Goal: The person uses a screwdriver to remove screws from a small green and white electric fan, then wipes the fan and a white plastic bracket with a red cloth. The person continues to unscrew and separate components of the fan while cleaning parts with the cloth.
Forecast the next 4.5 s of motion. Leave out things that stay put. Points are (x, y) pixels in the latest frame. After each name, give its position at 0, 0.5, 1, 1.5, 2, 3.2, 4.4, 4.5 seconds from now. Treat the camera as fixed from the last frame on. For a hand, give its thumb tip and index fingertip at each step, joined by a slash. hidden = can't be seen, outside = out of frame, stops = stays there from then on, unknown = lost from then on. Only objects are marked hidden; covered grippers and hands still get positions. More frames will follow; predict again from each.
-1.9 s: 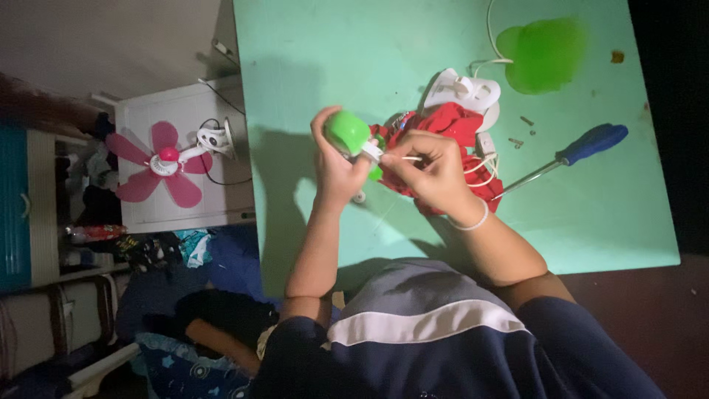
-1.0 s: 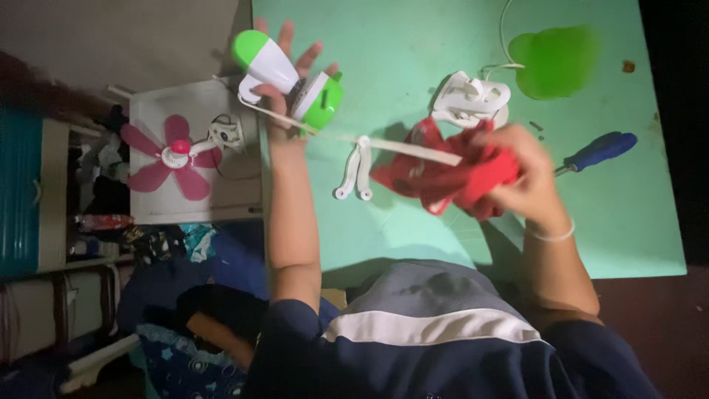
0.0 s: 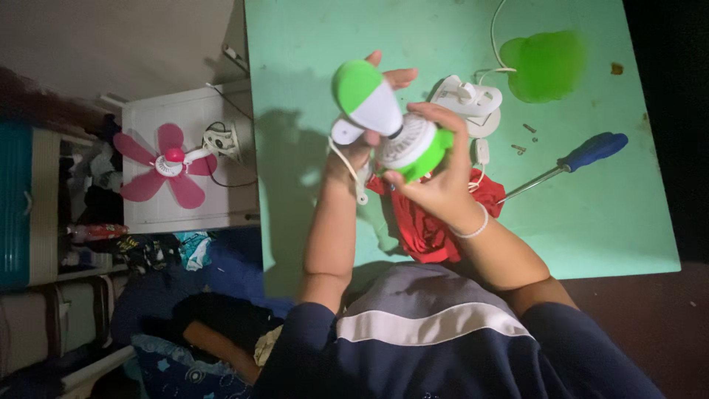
green and white fan motor body: (390, 122) (392, 122) (357, 123) (370, 115) (401, 105) (352, 85) (363, 103) (362, 104)
red cloth: (430, 222) (430, 222) (441, 205) (457, 164) (429, 187) (434, 197) stops
blue-handled screwdriver: (569, 163) (569, 163) (569, 163) (569, 163) (569, 163) (569, 163) (623, 145) (640, 143)
left hand: (373, 139)/(376, 60) (363, 127)/(371, 92) (326, 125)/(351, 104) (353, 120)/(354, 97) (415, 114)/(388, 85) (335, 99)/(329, 77) (336, 119)/(346, 81) (333, 121)/(350, 82)
right hand: (383, 173)/(430, 104) (386, 168)/(429, 113) (426, 195)/(442, 169) (501, 123)/(499, 120) (421, 122)/(435, 119) (439, 185)/(429, 180) (678, 144)/(703, 129) (708, 151)/outside

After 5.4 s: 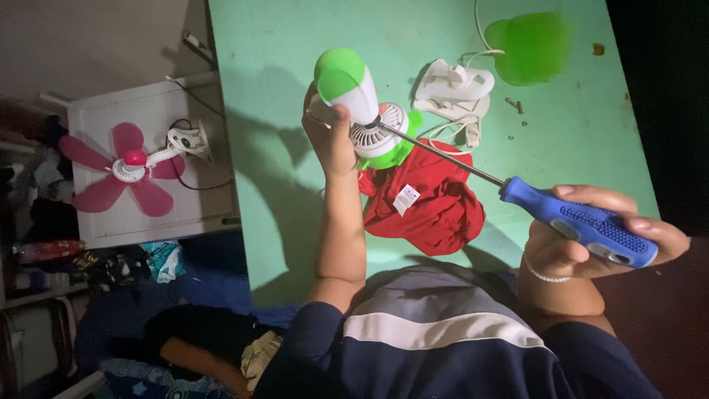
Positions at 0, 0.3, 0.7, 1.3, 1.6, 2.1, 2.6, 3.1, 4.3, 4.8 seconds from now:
green and white fan motor body: (362, 107) (364, 106) (366, 103) (369, 103) (372, 103) (368, 102) (369, 101) (376, 103) (377, 103) (383, 103)
blue-handled screwdriver: (516, 192) (520, 192) (513, 191) (511, 188) (514, 187) (515, 174) (522, 173) (518, 167) (509, 162) (524, 154)
left hand: (344, 112)/(340, 80) (346, 107)/(343, 84) (349, 103)/(345, 79) (352, 99)/(347, 74) (358, 98)/(346, 73) (354, 96)/(348, 74) (357, 95)/(345, 71) (364, 92)/(357, 74) (368, 89)/(360, 73) (376, 93)/(366, 77)
right hand: (570, 248)/(634, 225) (575, 248)/(637, 225) (562, 245)/(625, 221) (553, 238)/(618, 213) (549, 225)/(615, 207) (548, 206)/(612, 190) (557, 198)/(616, 185) (538, 188)/(608, 175) (573, 187)/(600, 166) (604, 163)/(633, 141)

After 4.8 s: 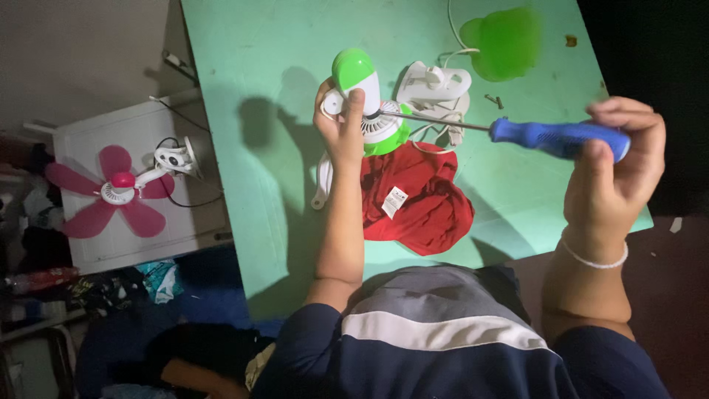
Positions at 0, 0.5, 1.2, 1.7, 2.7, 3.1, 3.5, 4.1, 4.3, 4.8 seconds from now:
blue-handled screwdriver: (503, 131) (500, 124) (490, 132) (482, 132) (487, 128) (481, 138) (476, 140) (477, 137) (479, 141) (472, 137)
right hand: (580, 140)/(605, 118) (554, 149)/(607, 104) (561, 138)/(567, 136) (541, 154)/(542, 143) (534, 136)/(531, 122) (521, 164)/(507, 148) (523, 169)/(508, 152) (516, 158)/(523, 142) (506, 172)/(509, 153) (523, 170)/(516, 140)

